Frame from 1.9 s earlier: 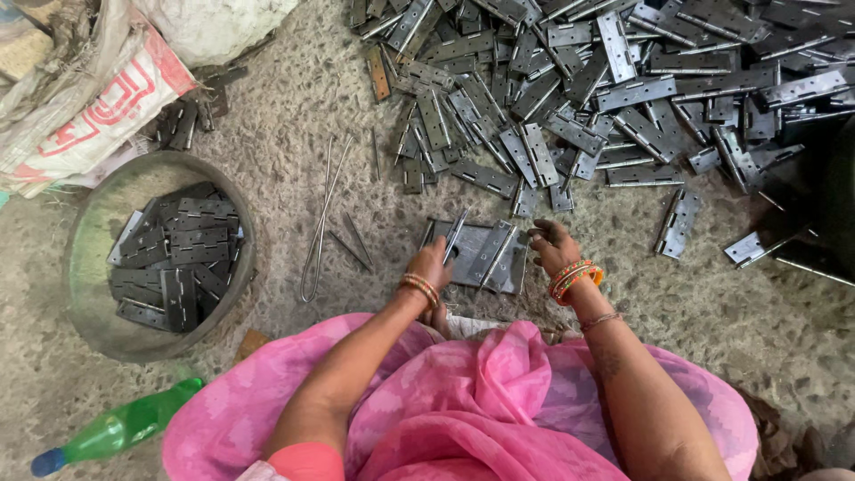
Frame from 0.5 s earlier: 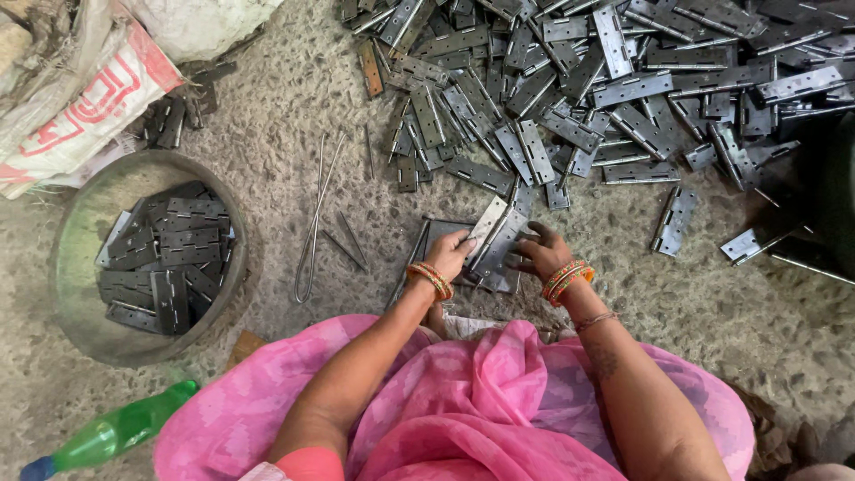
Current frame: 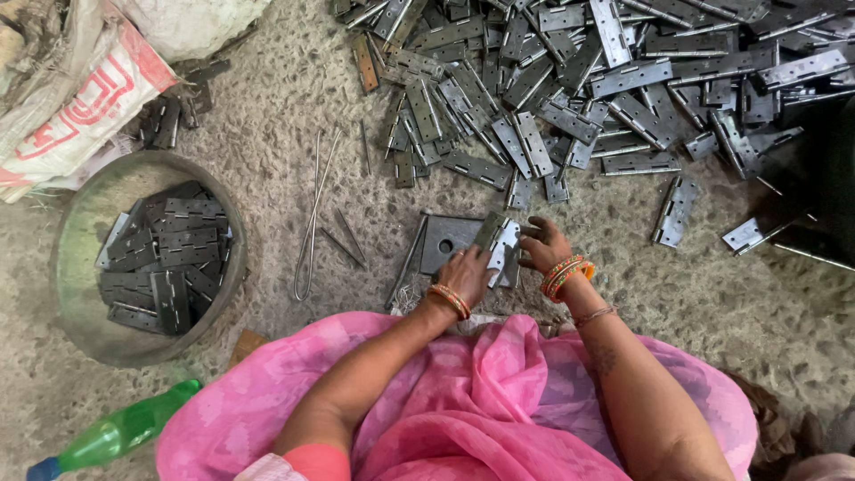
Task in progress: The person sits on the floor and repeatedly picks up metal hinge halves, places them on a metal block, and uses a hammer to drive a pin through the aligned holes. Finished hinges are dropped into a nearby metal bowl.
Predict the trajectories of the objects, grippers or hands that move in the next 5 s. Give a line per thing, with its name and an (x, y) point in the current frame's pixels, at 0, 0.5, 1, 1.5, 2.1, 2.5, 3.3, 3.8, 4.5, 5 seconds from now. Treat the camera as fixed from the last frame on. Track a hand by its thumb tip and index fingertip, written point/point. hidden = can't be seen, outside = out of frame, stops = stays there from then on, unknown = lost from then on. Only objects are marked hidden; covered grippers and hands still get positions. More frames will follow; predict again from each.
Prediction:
steel hinge: (476, 168) (476, 168) (488, 179) (484, 187) (453, 217) (457, 214) (459, 241) (458, 271) (460, 314) (446, 282)
left hand: (495, 274)/(485, 260) (475, 171)/(478, 160) (474, 194)/(470, 165) (477, 195)/(467, 186) (445, 230)/(433, 216) (459, 227)/(450, 222) (458, 249)/(446, 239) (472, 284)/(463, 271) (490, 309)/(482, 286) (467, 263)/(465, 259)
right hand: (524, 240)/(530, 220) (525, 234)/(532, 214) (525, 233)/(531, 212) (527, 232)/(532, 211) (524, 233)/(529, 212) (525, 234)/(529, 211) (523, 233)/(526, 211) (492, 234)/(473, 236) (519, 263)/(491, 263) (497, 255)/(487, 251)

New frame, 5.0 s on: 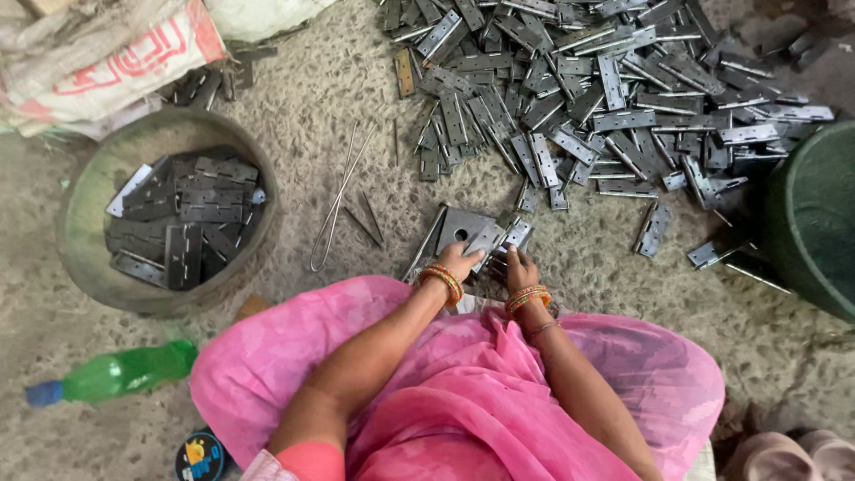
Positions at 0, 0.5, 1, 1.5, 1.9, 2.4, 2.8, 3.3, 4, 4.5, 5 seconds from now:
steel hinge: (484, 244) (464, 187) (467, 149) (469, 226) (501, 240) (521, 251) (521, 251) (525, 249) (531, 250) (575, 245) (570, 266)
left hand: (486, 246)/(481, 245) (463, 210)/(454, 199) (472, 177)/(458, 173) (458, 244)/(454, 235) (493, 277)/(490, 260) (515, 272)/(504, 253) (516, 274)/(504, 255) (520, 275)/(510, 252) (526, 276)/(514, 243) (463, 245)/(457, 233) (501, 260)/(495, 233)
right hand: (513, 241)/(502, 240) (519, 230)/(517, 229) (520, 234)/(518, 234) (520, 228)/(519, 227) (519, 237)/(514, 235) (537, 238)/(520, 240) (531, 241)/(517, 240) (539, 240)/(519, 240) (546, 241)/(525, 245) (567, 238)/(589, 243) (535, 235)/(556, 233)

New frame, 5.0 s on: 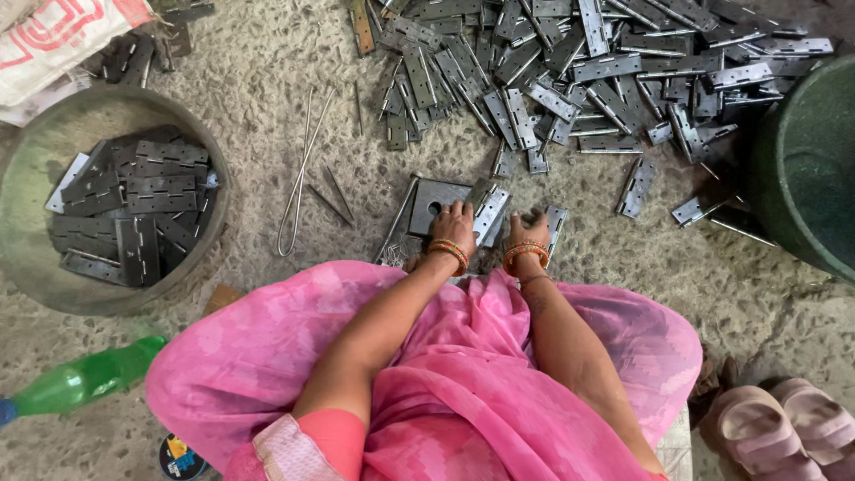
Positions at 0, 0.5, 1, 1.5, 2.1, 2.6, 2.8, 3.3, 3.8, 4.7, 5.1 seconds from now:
steel hinge: (481, 208) (506, 216) (493, 193) (483, 206) (479, 209) (474, 207) (476, 206) (481, 204) (485, 209) (487, 200) (443, 174)
steel hinge: (490, 214) (516, 217) (496, 189) (486, 203) (477, 207) (479, 205) (483, 204) (487, 205) (488, 209) (474, 207) (425, 184)
long steel bolt hammer: (398, 216) (398, 216) (398, 216) (398, 216) (401, 208) (414, 154) (381, 66) (472, 190) (475, 204) (392, 218) (392, 218)
left hand: (477, 232)/(469, 204) (500, 236)/(500, 215) (479, 203)/(472, 181) (437, 205)/(439, 183) (383, 228)/(381, 231) (405, 176)/(394, 184) (391, 158)/(393, 139) (452, 210)/(448, 204) (451, 224)/(445, 222) (467, 219)/(441, 190) (430, 197)/(427, 194)
right hand: (511, 205)/(534, 200) (502, 209)/(513, 220) (482, 201)/(491, 188) (472, 208)/(477, 191) (469, 210)/(473, 193) (466, 209)/(472, 193) (469, 209)/(474, 192) (472, 208)/(476, 195) (474, 209)/(475, 198) (486, 199)/(484, 180) (504, 194)/(504, 190)

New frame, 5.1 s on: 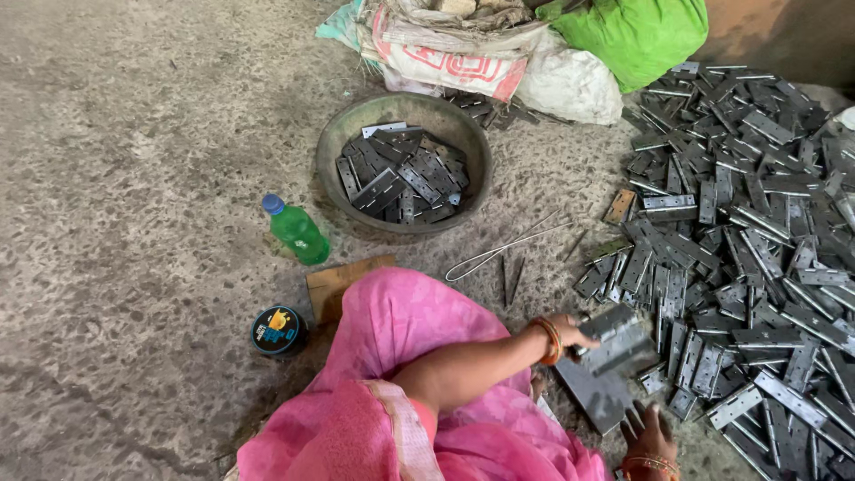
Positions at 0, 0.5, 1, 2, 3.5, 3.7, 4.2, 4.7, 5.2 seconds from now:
steel hinge: (657, 467) (657, 467) (659, 458) (639, 422) hidden (642, 422) (652, 418) (626, 388) (624, 387)
long steel bolt hammer: (565, 332) (565, 332) (565, 332) (573, 328) (747, 469) (630, 396) (634, 363) (591, 341) (636, 330)
left hand: (599, 346)/(592, 341) (505, 222)/(508, 230) (548, 326)/(540, 319) (545, 343)/(545, 332) (704, 431)/(733, 432) (628, 381)/(634, 380) (640, 371)/(636, 361) (639, 357)/(644, 347) (630, 350)/(616, 343)
right hand: (657, 399)/(654, 397) (641, 450)/(647, 460) (649, 451)/(642, 456) (638, 416)/(642, 417) (639, 420)/(649, 423) (632, 419)/(645, 421) (627, 413)/(650, 425) (615, 400)/(628, 403) (622, 403)/(630, 407)

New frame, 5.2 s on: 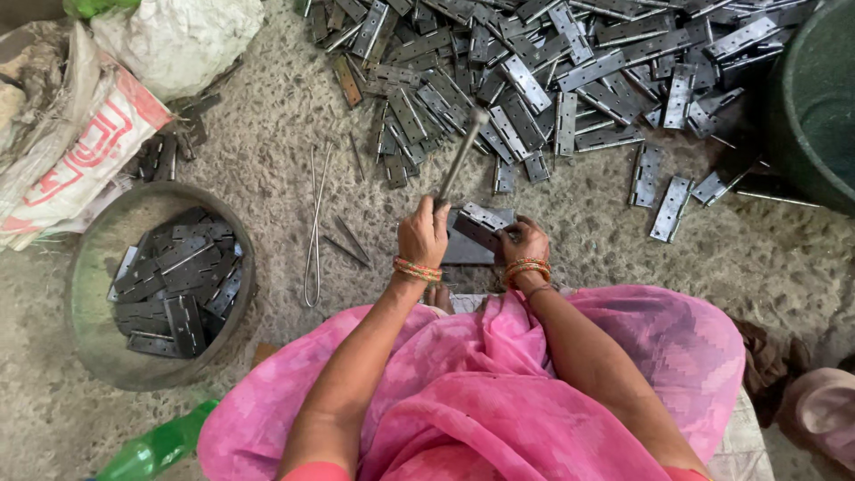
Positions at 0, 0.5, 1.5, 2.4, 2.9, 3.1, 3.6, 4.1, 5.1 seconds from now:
steel hinge: (482, 226) (481, 232) (505, 230) (291, 208) hidden hidden hidden hidden hidden
long steel bolt hammer: (458, 160) (462, 223) (431, 223) (387, 243) stops
rust-stained steel hinge: hidden hidden hidden hidden hidden hidden (387, 135) (401, 172) (438, 212)
left hand: (446, 208)/(437, 211) (449, 248)/(437, 251) (421, 246)/(412, 255) (280, 213)/(295, 220) (399, 169)/(391, 173) (422, 146)/(394, 136) (416, 142)/(399, 127) (399, 189)/(387, 180) (437, 236)/(427, 221)
right hand: (498, 231)/(506, 226) (496, 236)/(515, 214) (513, 243)/(534, 233) (501, 241)/(499, 226) (512, 217)/(509, 208) (512, 209)/(510, 200) (505, 213)/(502, 204) (493, 214)/(491, 207) (483, 223)/(484, 213)

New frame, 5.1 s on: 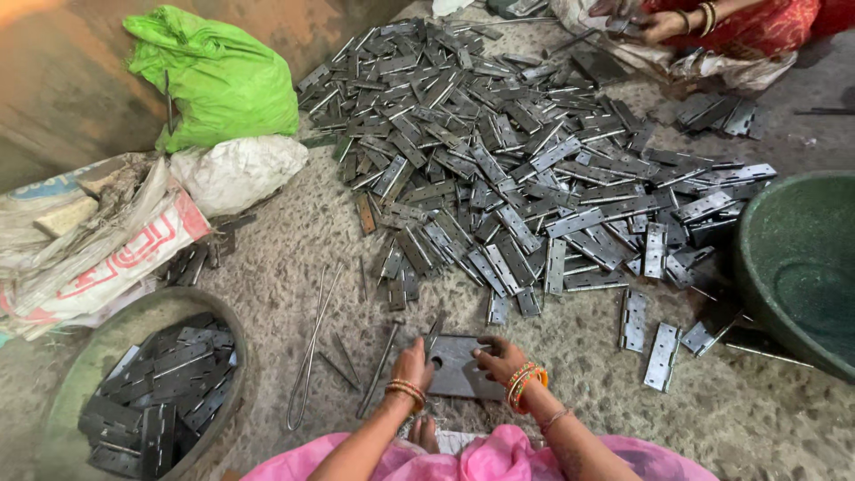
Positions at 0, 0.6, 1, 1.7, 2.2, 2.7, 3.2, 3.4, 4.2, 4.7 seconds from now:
rust-stained steel hinge: (433, 338) (498, 345) (502, 340) (494, 328) (452, 290) (459, 333) (459, 350) (470, 345) (500, 341) (487, 350)
left hand: (430, 362)/(421, 345) (498, 359)/(492, 343) (498, 351)/(495, 344) (485, 357)/(480, 353) (453, 327)/(451, 311) (455, 345)/(454, 347) (456, 364)/(449, 371) (467, 361)/(457, 370) (495, 368)/(487, 364) (483, 382)/(488, 371)
right hand: (475, 353)/(478, 343) (503, 324)/(503, 317) (511, 321)/(510, 313) (495, 332)/(509, 329) (518, 316)/(512, 318) (517, 316)/(514, 321) (517, 318)/(514, 320) (500, 329)/(504, 330) (511, 320)/(500, 329) (491, 328)/(490, 348)

